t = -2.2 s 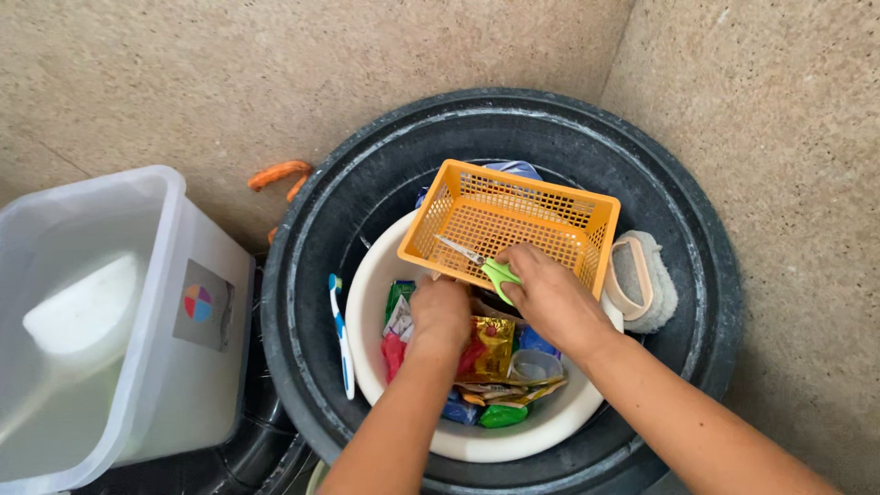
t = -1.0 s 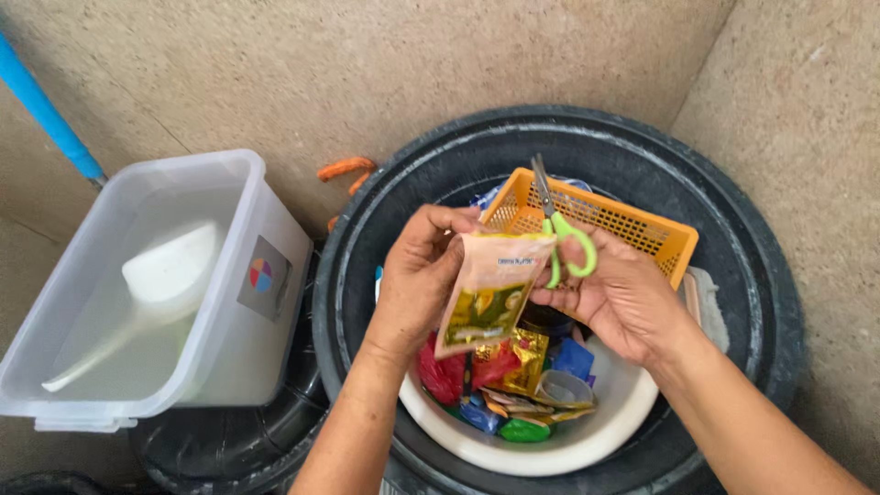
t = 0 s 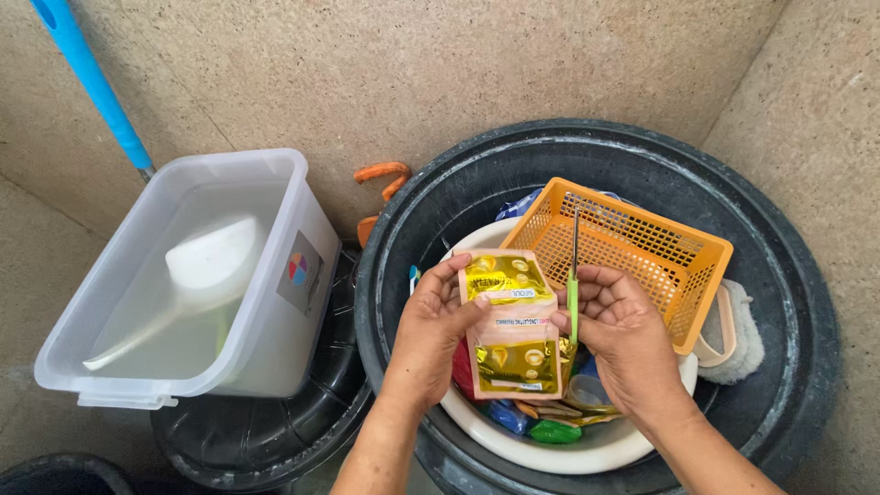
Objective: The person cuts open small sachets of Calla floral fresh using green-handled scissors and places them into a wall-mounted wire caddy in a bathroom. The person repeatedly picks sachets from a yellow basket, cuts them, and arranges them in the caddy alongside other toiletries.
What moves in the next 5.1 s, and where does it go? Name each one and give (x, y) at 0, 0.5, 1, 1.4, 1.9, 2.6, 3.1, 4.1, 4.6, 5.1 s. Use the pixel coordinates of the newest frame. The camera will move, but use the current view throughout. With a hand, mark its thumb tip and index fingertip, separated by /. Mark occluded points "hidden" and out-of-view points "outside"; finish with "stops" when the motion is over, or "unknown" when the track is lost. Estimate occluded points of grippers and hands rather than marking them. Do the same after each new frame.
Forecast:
green-handled scissors: (573, 281) (578, 272) (575, 275) (623, 290) (627, 304) (625, 292) (610, 287) (604, 289) (590, 293) (583, 292)
gold and pink sachet: (517, 357) (518, 360) (515, 356) (500, 344) (506, 351) (514, 339) (512, 333) (511, 336) (516, 338) (519, 336)
gold and pink sachet: (505, 279) (510, 273) (510, 274) (497, 266) (511, 266) (515, 263) (512, 262) (514, 263) (519, 266) (521, 266)
left hand: (484, 302)/(472, 259) (493, 324)/(475, 248) (488, 318)/(474, 248) (475, 307)/(463, 242) (482, 306)/(478, 237) (498, 314)/(479, 235) (499, 315)/(484, 237) (501, 314)/(484, 238) (507, 319)/(490, 240) (510, 320)/(495, 241)
right hand: (558, 317)/(574, 277) (566, 313)/(580, 271) (565, 313)/(574, 272) (648, 318)/(623, 289) (640, 318)/(620, 300) (639, 299)/(622, 291) (620, 293)/(605, 285) (618, 299)/(611, 292) (612, 304)/(593, 299) (605, 304)/(588, 295)

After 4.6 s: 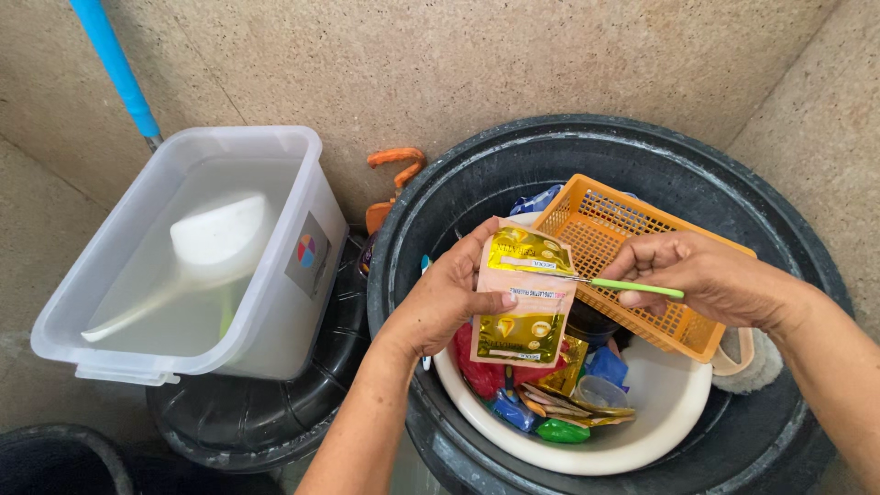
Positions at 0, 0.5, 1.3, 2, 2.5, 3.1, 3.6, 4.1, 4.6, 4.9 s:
green-handled scissors: (600, 282) (592, 281) (580, 283) (577, 283) (575, 286) (567, 287) (571, 290) (577, 264) (573, 257) (601, 230)
gold and pink sachet: (521, 322) (524, 321) (529, 328) (528, 329) (527, 335) (526, 343) (532, 336) (522, 323) (527, 318) (551, 295)
gold and pink sachet: (529, 250) (532, 250) (536, 255) (537, 256) (537, 259) (536, 261) (538, 261) (523, 253) (519, 254) (486, 260)
left hand: (515, 303)/(501, 222) (518, 303)/(506, 223) (525, 307)/(516, 224) (526, 307)/(519, 226) (523, 308)/(516, 228) (521, 310)/(518, 236) (527, 315)/(522, 238) (514, 294)/(496, 231) (513, 291)/(502, 231) (470, 255)/(489, 250)
right hand: (621, 295)/(601, 288) (614, 295)/(596, 284) (604, 298)/(600, 290) (602, 292)/(613, 284) (596, 295)/(637, 277) (594, 299)/(625, 277) (596, 306)/(623, 287) (582, 292)/(595, 241) (559, 289)/(579, 251) (587, 267)/(607, 228)

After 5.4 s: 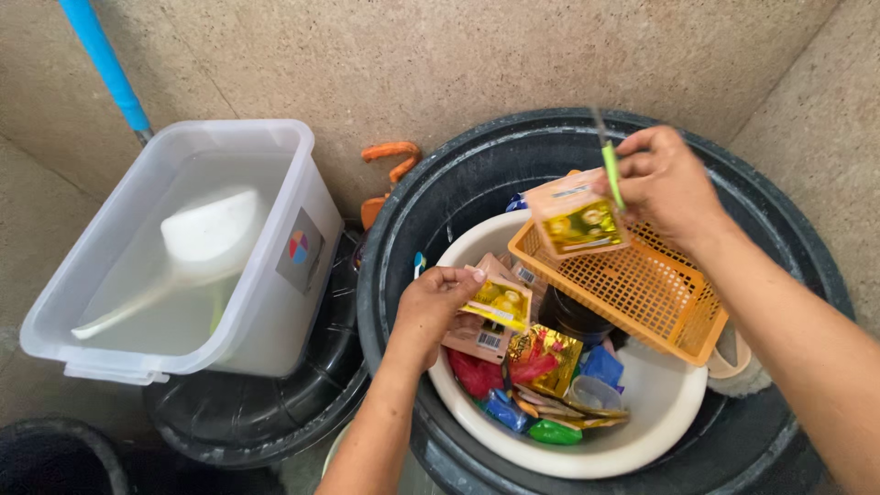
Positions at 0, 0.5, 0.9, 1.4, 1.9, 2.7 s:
green-handled scissors: (608, 157) (567, 170) (552, 168) (555, 169) (577, 161) (537, 203)
gold and pink sachet: (577, 214) (541, 216) (524, 217) (519, 215) stops
gold and pink sachet: (496, 300) (506, 299) (512, 297) (512, 293) (490, 290) (482, 286)
left hand: (479, 276)/(475, 281) (496, 277)/(485, 265) (502, 277)/(493, 265) (503, 271)/(494, 257) (467, 275)/(445, 258) (443, 280)/(420, 226)
right hand: (609, 182)/(624, 151) (568, 197)/(574, 171) (549, 194)/(559, 166) (543, 195)/(559, 166) (561, 188)/(577, 160) (520, 233)/(513, 224)

